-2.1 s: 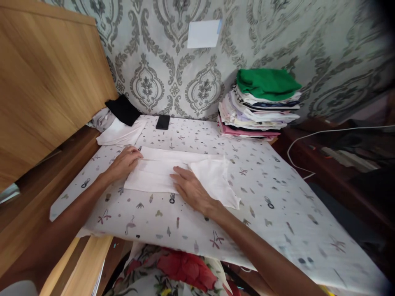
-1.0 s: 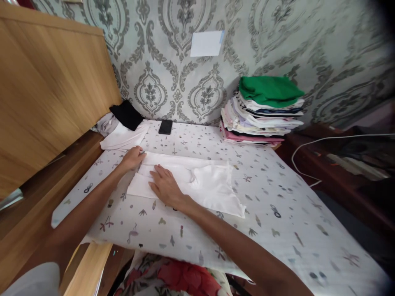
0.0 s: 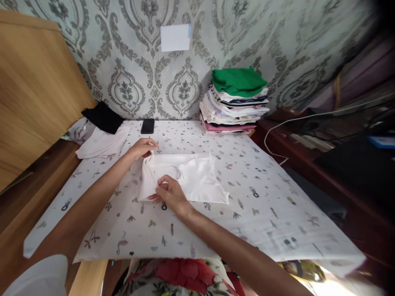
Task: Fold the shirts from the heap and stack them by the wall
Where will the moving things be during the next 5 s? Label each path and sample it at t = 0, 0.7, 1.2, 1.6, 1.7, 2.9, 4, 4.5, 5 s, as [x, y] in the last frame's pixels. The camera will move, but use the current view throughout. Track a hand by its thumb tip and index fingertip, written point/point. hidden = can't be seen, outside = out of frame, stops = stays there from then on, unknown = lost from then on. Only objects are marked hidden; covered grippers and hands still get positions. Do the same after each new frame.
plain white shirt: [182, 177] [183, 178] [182, 184] [181, 180] [181, 180] [184, 176] [205, 178] stops
left hand: [157, 148]/[157, 147] [156, 159]/[158, 157] [161, 179]/[159, 166] [162, 183]/[159, 170] [162, 184]/[161, 170] [153, 156]/[151, 153] [216, 153]/[212, 153] [215, 174]/[213, 164] [212, 191]/[209, 170]
right hand: [153, 189]/[158, 185] [162, 195]/[166, 183] [168, 168]/[166, 168] [167, 161]/[166, 162] [168, 161]/[166, 162] [150, 199]/[143, 189] [224, 196]/[221, 197] [228, 196]/[220, 192] [200, 159]/[197, 153]

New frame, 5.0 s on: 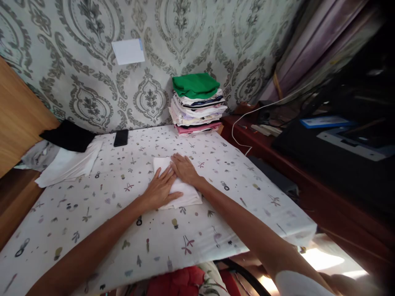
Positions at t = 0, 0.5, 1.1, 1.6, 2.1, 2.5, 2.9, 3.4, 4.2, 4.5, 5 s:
left hand: [183, 194]/[180, 173] [159, 157]/[160, 151] [165, 164]/[165, 155] [166, 207]/[167, 188] [159, 203]/[159, 196] [149, 220]/[155, 208] [154, 209]/[155, 211] [151, 213]/[151, 215] [151, 214]/[153, 217] [148, 207]/[149, 209] [159, 197]/[155, 198]
right hand: [171, 163]/[169, 158] [173, 163]/[173, 156] [174, 162]/[174, 156] [174, 163]/[174, 156] [153, 167]/[149, 162] [149, 170]/[147, 164] [149, 169]/[147, 164] [149, 169]/[147, 165] [149, 169]/[147, 164] [155, 158]/[150, 154] [168, 166]/[171, 162]

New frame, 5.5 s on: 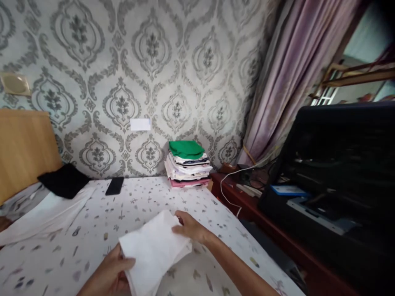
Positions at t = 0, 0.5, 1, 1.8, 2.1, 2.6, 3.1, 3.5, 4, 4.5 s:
plain white shirt: [154, 248] [187, 135] [188, 146] stops
white T-shirt with plaid print: [49, 212] [49, 212] [49, 212] [53, 206] [92, 235] [101, 245] [117, 251] [118, 265] [113, 267] [108, 269]
left hand: [139, 256]/[137, 238] [177, 134]/[171, 130] [149, 187]/[151, 181] [77, 206]/[75, 209] [117, 248]/[118, 257] [78, 237]/[78, 232] [46, 268]/[32, 281] [92, 255]/[95, 243] [38, 265]/[30, 271] [57, 259]/[73, 241]
right hand: [171, 230]/[175, 224] [199, 135]/[202, 136] [178, 149]/[179, 146] [136, 213]/[133, 216] [137, 220]/[136, 222] [91, 272]/[90, 276] [172, 274]/[176, 283] [162, 276]/[160, 283] [136, 236]/[141, 221] [134, 227]/[135, 221]

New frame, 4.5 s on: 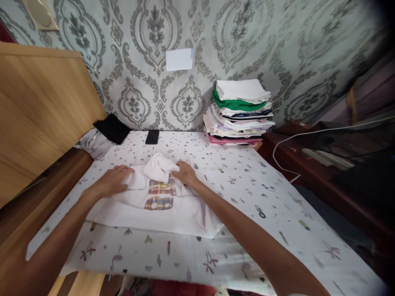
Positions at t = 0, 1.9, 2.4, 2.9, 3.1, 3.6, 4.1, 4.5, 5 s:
white T-shirt with plaid print: [157, 196] [157, 167] [165, 174] [165, 185] [170, 183] [185, 180] [181, 182] [183, 188] [167, 198]
left hand: [123, 183]/[131, 174] [115, 160]/[113, 158] [110, 191]/[112, 191] unknown
right hand: [174, 172]/[175, 168] [203, 173]/[206, 169] [220, 183]/[220, 178] [225, 213]/[220, 195] [228, 215]/[219, 198] [240, 215]/[233, 197] [248, 220]/[240, 213] [230, 215]/[227, 202] [229, 230]/[228, 234]

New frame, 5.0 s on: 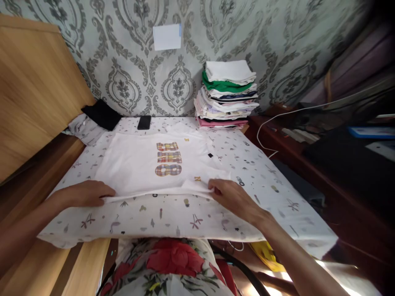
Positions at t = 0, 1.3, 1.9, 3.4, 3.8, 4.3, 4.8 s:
white T-shirt with plaid print: [157, 164] [163, 170] [165, 169] [158, 172] [159, 174] [162, 176] [163, 176]
left hand: [102, 204]/[109, 204] [168, 146]/[171, 142] [164, 143]/[165, 138] [114, 147]/[115, 150] [114, 148]/[116, 150] [110, 148]/[112, 149] [119, 146]/[122, 142]
right hand: [213, 194]/[212, 197] [182, 127]/[184, 125] [187, 118]/[187, 117] [213, 146]/[205, 140] [206, 138]/[206, 138] [202, 136]/[201, 133] [192, 146]/[191, 140]

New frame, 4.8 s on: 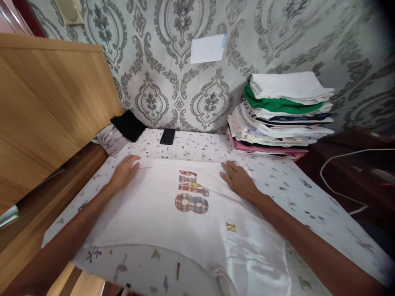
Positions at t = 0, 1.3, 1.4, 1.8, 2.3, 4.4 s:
white T-shirt with plaid print: [182, 207] [178, 208] [178, 208] [177, 206] [176, 201] [180, 190]
left hand: [138, 165]/[142, 159] [196, 191]/[199, 187] [211, 197]/[213, 196] [217, 186]/[222, 190] [256, 274]/[264, 281] unknown
right hand: [222, 173]/[221, 164] [230, 169]/[224, 163] [229, 171]/[225, 164] [228, 173]/[225, 165] [227, 173]/[224, 165] [249, 207]/[260, 217]

